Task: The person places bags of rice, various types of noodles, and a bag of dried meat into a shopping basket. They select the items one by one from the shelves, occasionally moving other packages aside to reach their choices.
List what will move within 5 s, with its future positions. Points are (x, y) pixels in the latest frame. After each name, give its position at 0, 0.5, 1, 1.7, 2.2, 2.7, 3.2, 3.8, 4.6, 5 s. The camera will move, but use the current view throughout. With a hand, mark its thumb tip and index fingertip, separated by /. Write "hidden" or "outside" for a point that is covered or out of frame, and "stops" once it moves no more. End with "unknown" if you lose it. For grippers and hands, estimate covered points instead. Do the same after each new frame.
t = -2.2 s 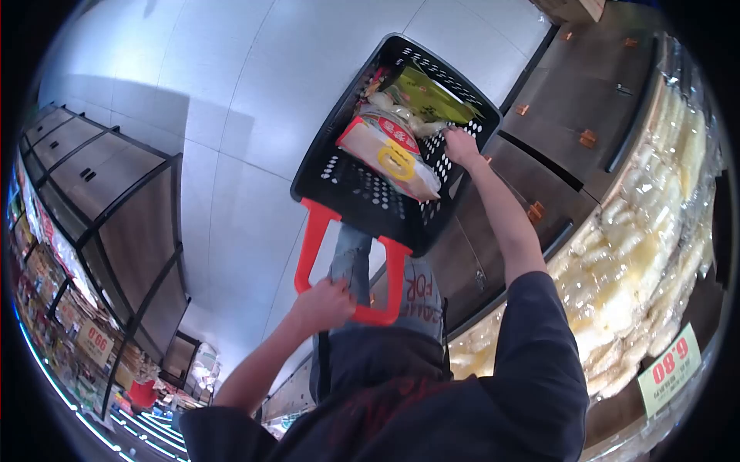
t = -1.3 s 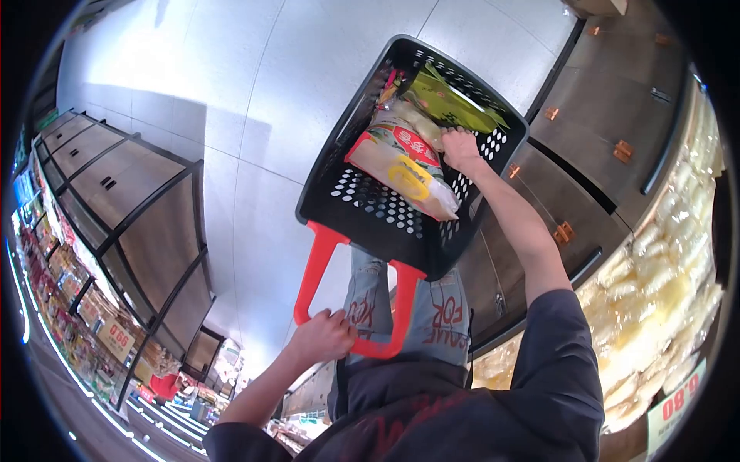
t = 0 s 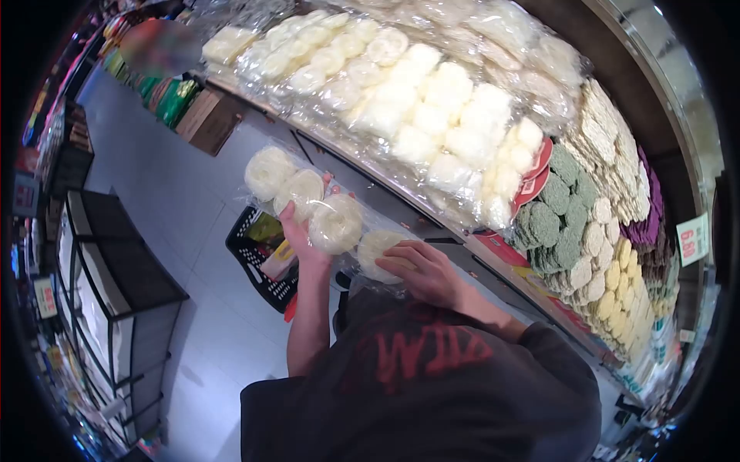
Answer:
clear pack of round white noodle nests: (321, 211) (365, 108) (435, 106) (428, 108) (424, 107) (431, 106) (435, 106) (444, 98) (360, 83) (285, 62)
left hand: (289, 203)/(315, 175) (430, 98)/(431, 94) (480, 101)/(459, 64) (466, 128)/(437, 92) (455, 115)/(427, 85) (469, 108)/(462, 77) (448, 150)/(442, 111) (451, 97)/(449, 92) (265, 121)/(293, 111) (228, 81)/(232, 81)
right hand: (404, 277)/(381, 260) (483, 235)/(485, 207) (516, 237)/(521, 214) (514, 238)/(516, 217) (516, 242)/(516, 222) (515, 239)/(516, 219) (510, 230)/(509, 211) (492, 131)/(470, 130) (381, 26)/(364, 37) (285, 8)/(286, 19)

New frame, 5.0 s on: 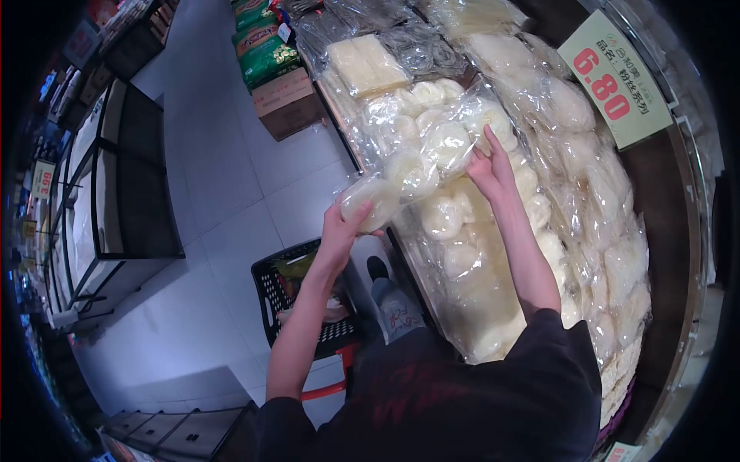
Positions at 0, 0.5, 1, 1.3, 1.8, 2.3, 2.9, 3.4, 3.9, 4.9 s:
black shopping basket with red handle: (303, 303) (303, 303) (303, 303) (303, 303) (305, 307) (309, 309) (308, 309) (300, 292) (284, 281) (241, 275)
clear pack of round white noodle nests: (428, 162) (417, 90) (419, 94) (419, 94) (419, 94) (419, 94) (419, 94) (419, 94) (419, 94) hidden
left hand: (368, 200)/(369, 189) (378, 84)/(371, 83) (310, 297)/(308, 293) (325, 400)/(313, 393) (326, 400)/(310, 400) (340, 398)/(326, 401) (346, 383)/(337, 392) (341, 342)/(336, 355) (309, 314)/(313, 330) (231, 265)/(235, 275)
right hand: (487, 127)/(472, 130) (461, 72)/(461, 81) (468, 148)/(467, 137) (391, 267)/(383, 260) (347, 398)/(333, 393) (355, 388)/(345, 383) (361, 367)/(353, 365) (341, 325)/(339, 321) (312, 294)/(312, 293) (230, 247)/(230, 249)

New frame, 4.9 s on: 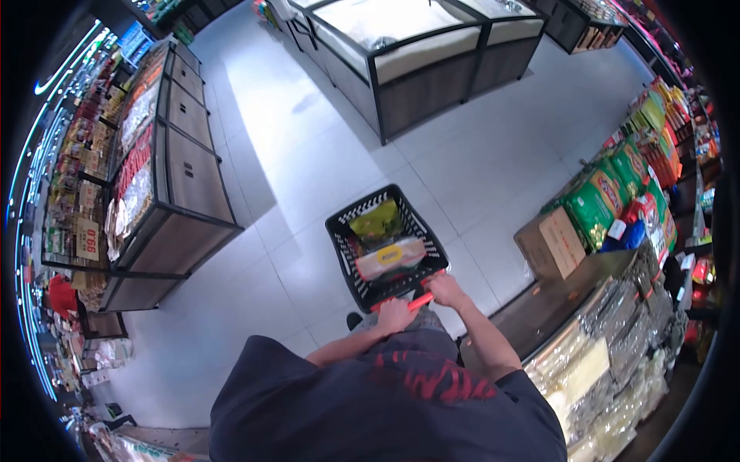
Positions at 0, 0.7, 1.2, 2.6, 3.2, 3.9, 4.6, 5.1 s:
black shopping basket with red handle: (386, 247) (349, 193) (319, 165) (247, 125) (232, 120) (243, 124) stops
pink packet of dried food: (341, 318) (341, 318) (341, 318) (341, 318) (341, 318) (341, 318) (221, 132) (207, 119)
rice bag with red label and yellow handle: (390, 256) (390, 256) (390, 256) (390, 256) (390, 256) (211, 105) stops
left hand: (418, 309)/(406, 308) (362, 216)/(355, 220) (314, 160)/(312, 167) (220, 105)/(220, 107) (203, 99)/(203, 102) (201, 111)/(202, 114) (225, 128)/(224, 134) (211, 114)/(211, 118)
right hand: (432, 294)/(430, 293) (382, 202)/(375, 203) (336, 147)/(330, 150) (226, 101)/(229, 100) (207, 97)/(211, 96) (208, 98)/(210, 96) (206, 96)/(206, 95) (204, 96)/(204, 93)

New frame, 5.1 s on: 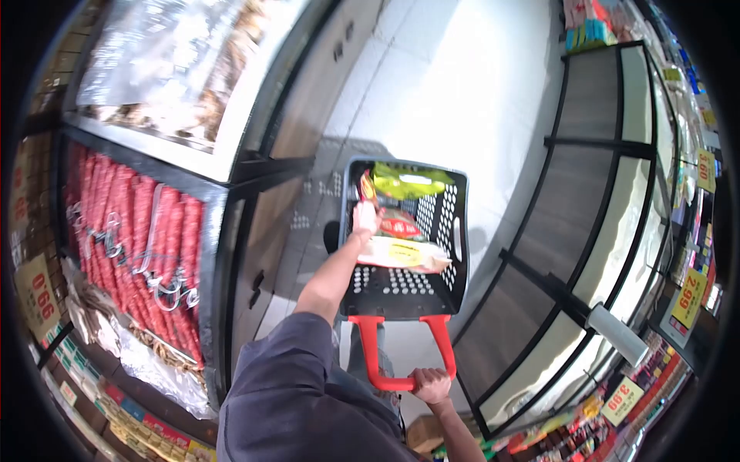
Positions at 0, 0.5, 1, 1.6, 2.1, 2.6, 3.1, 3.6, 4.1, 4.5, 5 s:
black shopping basket with red handle: (402, 239) (412, 302) (413, 342) (414, 340) (409, 300) (389, 243) (377, 235) (377, 237) (382, 227) (415, 213) (465, 213)
pink packet of dried food: (368, 189) (405, 252) outside outside hidden hidden hidden hidden hidden hidden hidden
left hand: (384, 210)/(377, 208) (388, 308)/(396, 297) outside unknown
right hand: (413, 374)/(419, 380) (413, 379)/(419, 374) (414, 381)/(420, 373) (417, 373)/(422, 366) (422, 346)/(428, 341) (427, 330)/(427, 321) (417, 335)/(416, 318) (416, 338)/(415, 321) (422, 328)/(420, 310) (427, 327)/(432, 323) (430, 335)/(432, 327)

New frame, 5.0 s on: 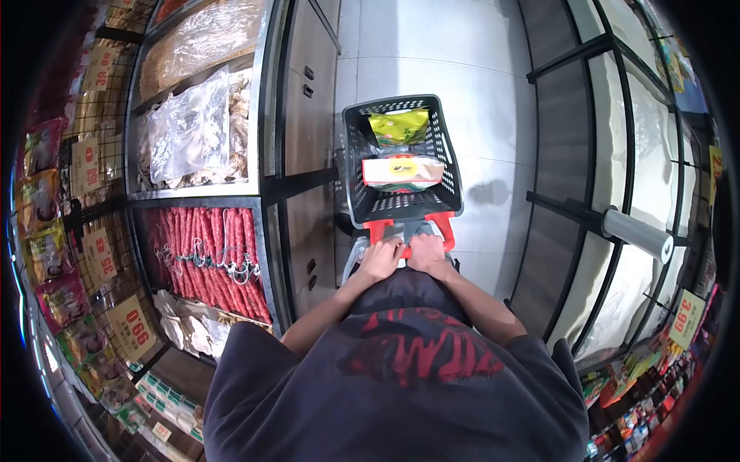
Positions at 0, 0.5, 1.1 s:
black shopping basket with red handle: (401, 161) (404, 152) (402, 141)
right hand: (414, 255)/(417, 250) (409, 253)/(413, 249) (418, 156)/(418, 147)

